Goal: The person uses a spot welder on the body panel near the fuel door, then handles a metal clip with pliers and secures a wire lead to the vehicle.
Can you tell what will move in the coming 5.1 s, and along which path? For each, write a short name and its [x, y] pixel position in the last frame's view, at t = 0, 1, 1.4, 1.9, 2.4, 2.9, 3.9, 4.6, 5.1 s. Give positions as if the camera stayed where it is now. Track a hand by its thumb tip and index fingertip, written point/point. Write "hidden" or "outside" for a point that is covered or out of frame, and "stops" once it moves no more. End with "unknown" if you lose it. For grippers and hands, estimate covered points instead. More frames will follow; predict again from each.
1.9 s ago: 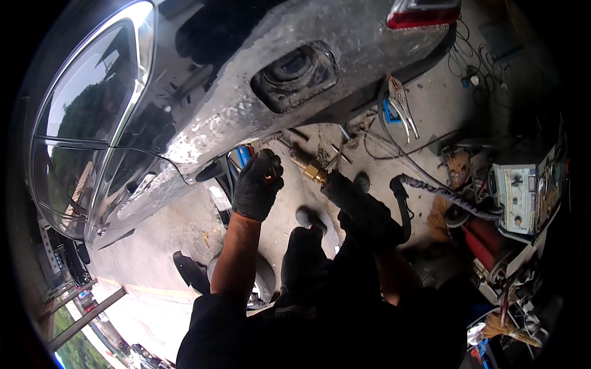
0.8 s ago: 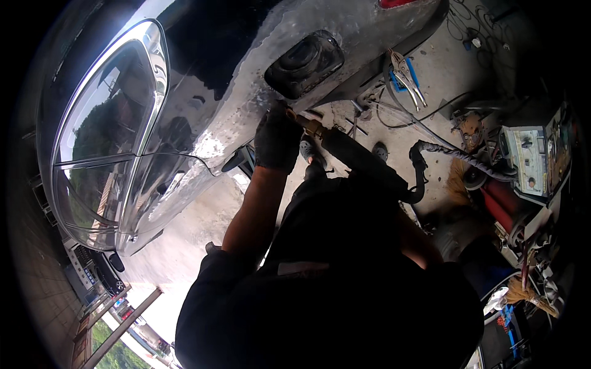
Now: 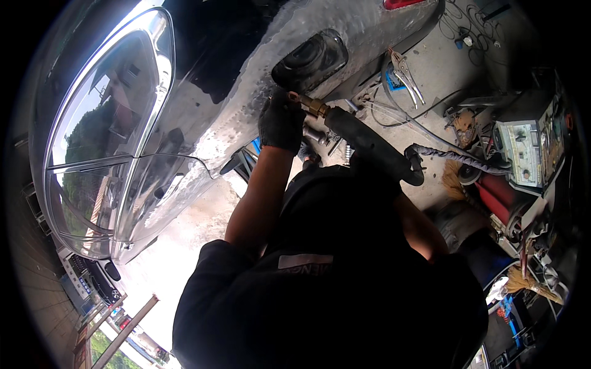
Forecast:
black spot welder gun with brass tip: [364, 140] [346, 123] [343, 119] [343, 117] [348, 115] [363, 118] [359, 123] [346, 120] [342, 118]
copper pull ring: [292, 95] [277, 75] [276, 73] [272, 73] [277, 71] [282, 76] stops
copper pull ring: hidden hidden hidden hidden hidden hidden [293, 93] [277, 79] [279, 76]
left hand: [296, 107]/[293, 99] [289, 72]/[302, 77] [289, 69]/[300, 72] [286, 68]/[297, 71] [289, 70]/[302, 72] [309, 97]/[306, 87] [297, 93]/[298, 88] [285, 78]/[298, 82] [290, 77]/[298, 77]
right hand: [352, 163]/[351, 155] [347, 133]/[345, 116] [343, 130]/[340, 116] [344, 132]/[341, 113] [350, 130]/[347, 116] [362, 135]/[356, 118] [355, 143]/[353, 134] [349, 137]/[348, 118] [345, 133]/[344, 117]

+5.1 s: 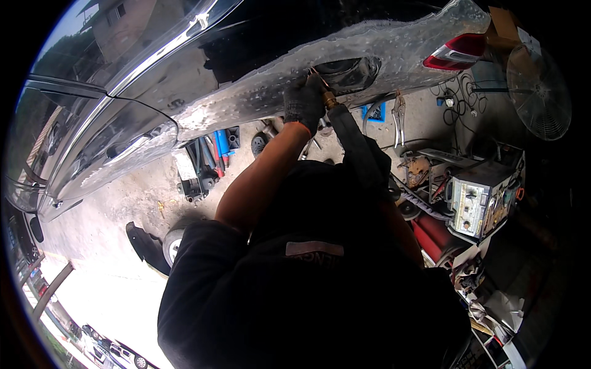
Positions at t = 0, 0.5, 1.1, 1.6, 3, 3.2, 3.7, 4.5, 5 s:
black spot welder gun with brass tip: [353, 138] [354, 139] [371, 151] [364, 152] [357, 152] [357, 155] [367, 151] [348, 142] [351, 138]
copper pull ring: hidden hidden hidden [307, 102] [320, 107] [315, 91] [315, 93] [316, 84] [318, 85]
left hand: [319, 79]/[325, 84] [316, 76]/[325, 84] [319, 86]/[324, 92] [312, 111]/[320, 91] [320, 94]/[322, 96] [317, 90]/[320, 97] [318, 105]/[316, 107] [323, 101]/[318, 83] [329, 91]/[324, 84]
right hand: [351, 154]/[355, 139] [349, 154]/[357, 134] [360, 166]/[364, 156] [356, 171]/[359, 161] [350, 171]/[354, 161] [351, 171]/[354, 162] [350, 170]/[355, 163] [344, 159]/[349, 147] [348, 155]/[350, 149]

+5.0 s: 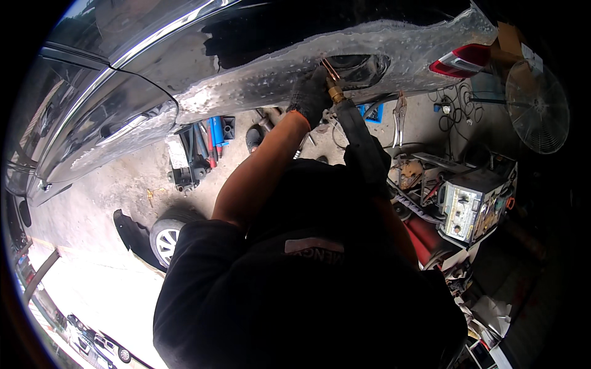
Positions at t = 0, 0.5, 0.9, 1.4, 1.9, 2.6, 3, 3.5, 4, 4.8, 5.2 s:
black spot welder gun with brass tip: [356, 132] [358, 132] [356, 132] [357, 132] [359, 138] [363, 145] [361, 145] [359, 147] [359, 142] [356, 135] [356, 134]
copper pull ring: hidden hidden hidden hidden hidden [315, 94] [315, 89] [315, 93] [319, 92] [326, 81] [327, 80]
copper pull ring: hidden hidden hidden hidden hidden [307, 80] [301, 79] [306, 96] [312, 84] hidden hidden
left hand: [337, 84]/[333, 77] [339, 92]/[330, 78] [340, 91]/[331, 77] [337, 96]/[327, 81] [324, 83]/[334, 86] [321, 94]/[322, 85] [303, 82]/[312, 88] [321, 100]/[324, 88] [325, 94]/[331, 94] [323, 75]/[333, 80] [328, 77]/[336, 83]
right hand: [352, 148]/[355, 143] [351, 150]/[356, 143] [350, 150]/[353, 144] [349, 150]/[353, 142] [350, 158]/[354, 151] [349, 164]/[354, 160] [345, 168]/[349, 160] [340, 170]/[344, 162] [343, 162]/[346, 150] [342, 155]/[346, 148] [344, 153]/[348, 148]

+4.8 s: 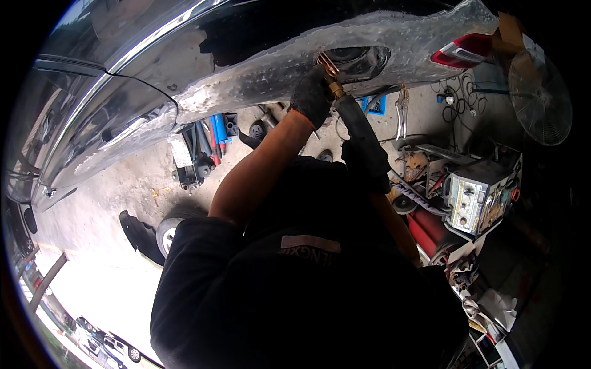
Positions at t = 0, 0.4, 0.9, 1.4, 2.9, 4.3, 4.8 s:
black spot welder gun with brass tip: [358, 128] [359, 127] [358, 128] [362, 134] [364, 144] [349, 132] [349, 132]
copper pull ring: hidden hidden hidden hidden [313, 82] [320, 73] [321, 72]
left hand: [323, 69]/[333, 73] [328, 70]/[336, 77] [338, 82]/[330, 78] [338, 87]/[337, 82] [317, 85]/[318, 83] [321, 71]/[333, 77] [337, 80]/[333, 75]

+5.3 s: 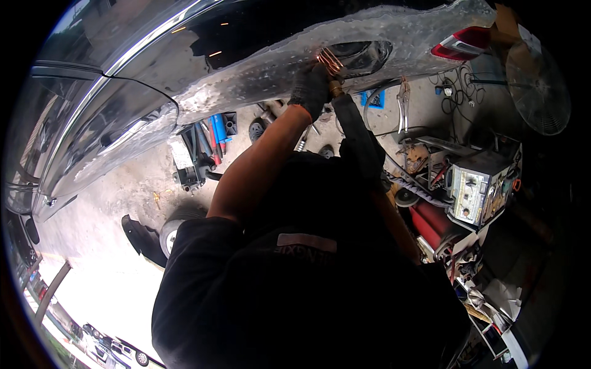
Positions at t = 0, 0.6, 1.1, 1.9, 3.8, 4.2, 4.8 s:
black spot welder gun with brass tip: [354, 126] [366, 168] [368, 178] [335, 148] stops
L-shaped steel rod: hidden hidden hidden [305, 133] [241, 92] [364, 16] [370, 26]
long wire dent-pulling hook: hidden [374, 129] [374, 129] [353, 119] [363, 155] [370, 163] [377, 166]
left hand: [338, 78]/[334, 72] [336, 142]/[342, 140] [335, 177]/[336, 177] [314, 153]/[312, 146] [279, 123]/[283, 116] unknown
right hand: [345, 145]/[348, 138] [342, 185]/[345, 178] [355, 189]/[355, 194] [367, 143]/[374, 136] [380, 232]/[375, 220] [387, 236]/[386, 234] [400, 243]/[396, 229]

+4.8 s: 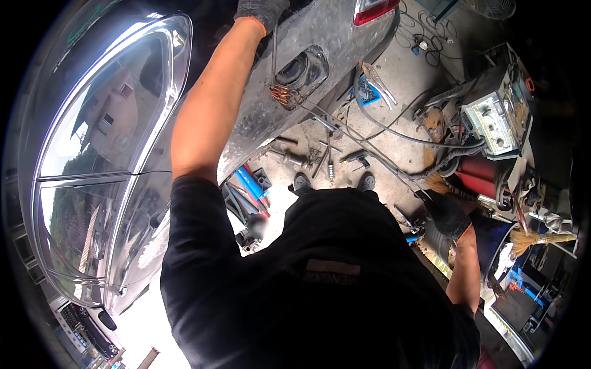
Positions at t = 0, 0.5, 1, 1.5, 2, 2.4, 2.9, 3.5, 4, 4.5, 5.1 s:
L-shaped steel rod: [274, 51] [279, 51] [289, 55] [294, 56] [303, 62] [304, 60] [297, 58] [295, 61] [293, 58] [295, 64] [281, 68]
long wire dent-pulling hook: [365, 148] [357, 144] [354, 141] [357, 140] [360, 138] [366, 130] [372, 114] [379, 110] [382, 108] [371, 116] [367, 118]
left hand: outside outside outside outside [332, 3]/[335, 7] [337, 4]/[338, 8] [330, 2]/[334, 5] [319, 4]/[328, 10] [316, 6]/[319, 3] [325, 6]/[328, 6] [296, 0]/[298, 1]
right hand: [429, 204]/[419, 194] [417, 210]/[410, 195] [418, 209]/[403, 198] [414, 209]/[403, 200] [414, 212]/[401, 199] [422, 204]/[411, 191] [435, 177]/[428, 170] [437, 173]/[426, 167] [446, 184]/[432, 170] [445, 197]/[433, 184] [440, 198]/[431, 189]

